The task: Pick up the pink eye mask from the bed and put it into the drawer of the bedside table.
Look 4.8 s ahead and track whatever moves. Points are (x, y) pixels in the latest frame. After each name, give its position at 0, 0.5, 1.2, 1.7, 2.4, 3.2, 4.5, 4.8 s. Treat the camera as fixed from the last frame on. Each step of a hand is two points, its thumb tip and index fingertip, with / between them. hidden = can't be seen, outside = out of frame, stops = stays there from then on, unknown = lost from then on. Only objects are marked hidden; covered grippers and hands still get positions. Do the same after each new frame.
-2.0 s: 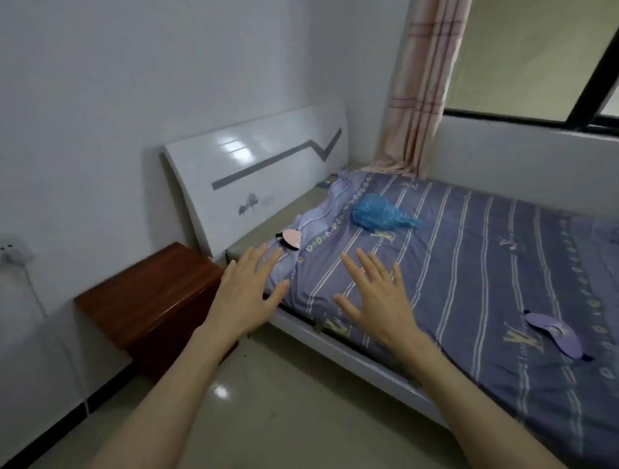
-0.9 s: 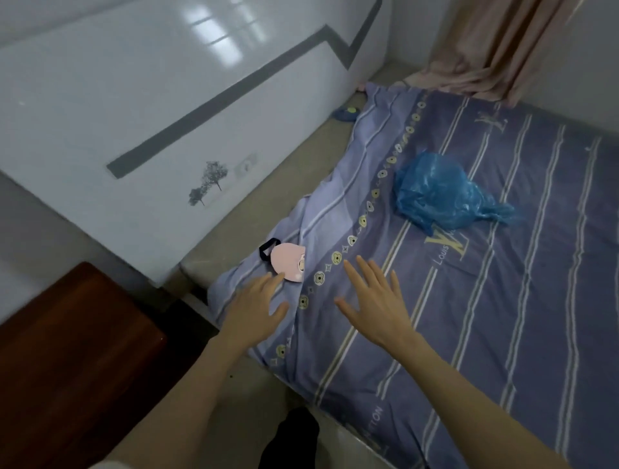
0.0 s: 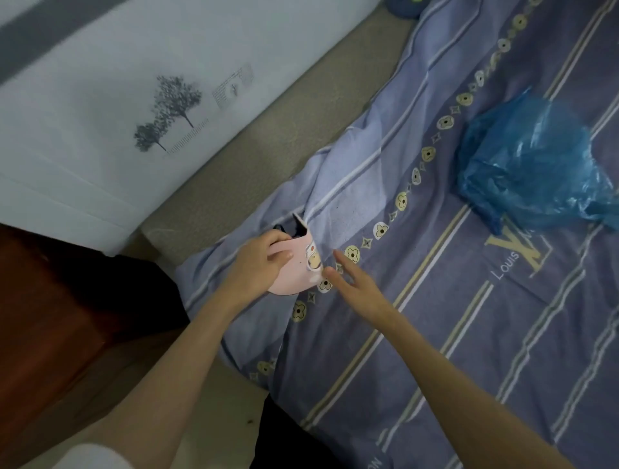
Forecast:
pink eye mask: (295, 265) (347, 256) (398, 295) (271, 383) outside (97, 428) outside outside
wooden bedside table drawer: (102, 379) (102, 379) (102, 379) (102, 379) (102, 379) (88, 389) (119, 417) (117, 418)
left hand: (290, 248)/(294, 241) (322, 317)/(310, 308) (230, 298)/(239, 249) (184, 364)/(207, 305) outside outside outside outside
right hand: (323, 268)/(328, 248) (367, 259)/(361, 262) (434, 312)/(415, 292) (324, 369)/(321, 359) outside (77, 411)/(101, 361) outside/(84, 462) outside/(26, 463)

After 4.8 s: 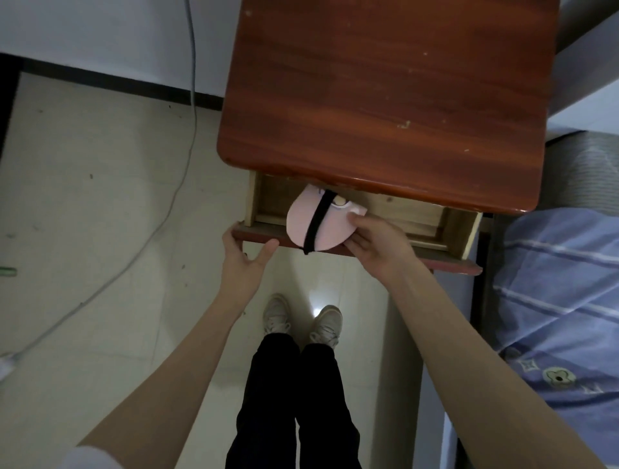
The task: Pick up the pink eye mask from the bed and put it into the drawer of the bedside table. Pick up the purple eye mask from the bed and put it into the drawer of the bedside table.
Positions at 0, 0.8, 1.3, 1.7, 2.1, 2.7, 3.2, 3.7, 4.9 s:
pink eye mask: (321, 219) (306, 194) (314, 198) stops
left hand: (273, 240)/(243, 221) (269, 239)/(243, 221) (388, 316)/(375, 242) outside unknown
right hand: (345, 221)/(344, 214) (329, 207)/(325, 202) (504, 371)/(532, 309) unknown

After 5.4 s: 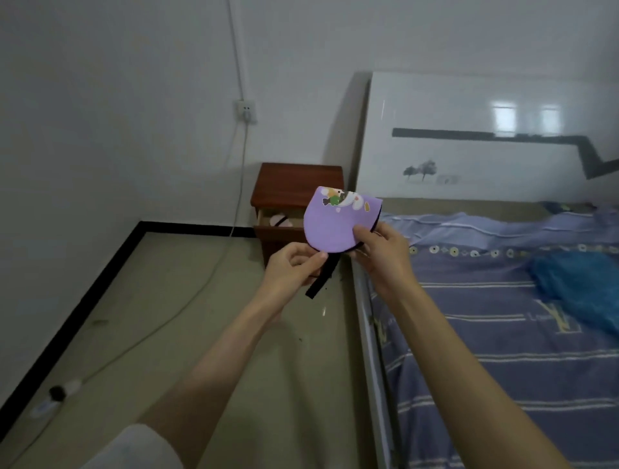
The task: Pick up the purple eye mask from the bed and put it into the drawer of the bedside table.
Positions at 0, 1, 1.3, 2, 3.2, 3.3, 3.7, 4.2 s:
purple eye mask: (339, 219) (301, 124) (291, 124) (304, 186) (305, 221) (305, 221) (305, 221) hidden
wooden bedside table drawer: (293, 230) (293, 230) (293, 230) (293, 230) (294, 229) (295, 229) (296, 217) hidden
left hand: (326, 252)/(322, 253) (280, 115)/(280, 116) (286, 110)/(289, 106) (299, 176)/(299, 183) (282, 232)/(283, 228) (282, 233)/(282, 228) (283, 218)/(284, 203) (286, 210)/(288, 198)
right hand: (354, 229)/(351, 222) (308, 122)/(307, 117) (299, 122)/(296, 119) (312, 184)/(310, 189) (305, 231)/(310, 230) (309, 232)/(312, 229) (311, 218)/(311, 207) (308, 207)/(311, 200)

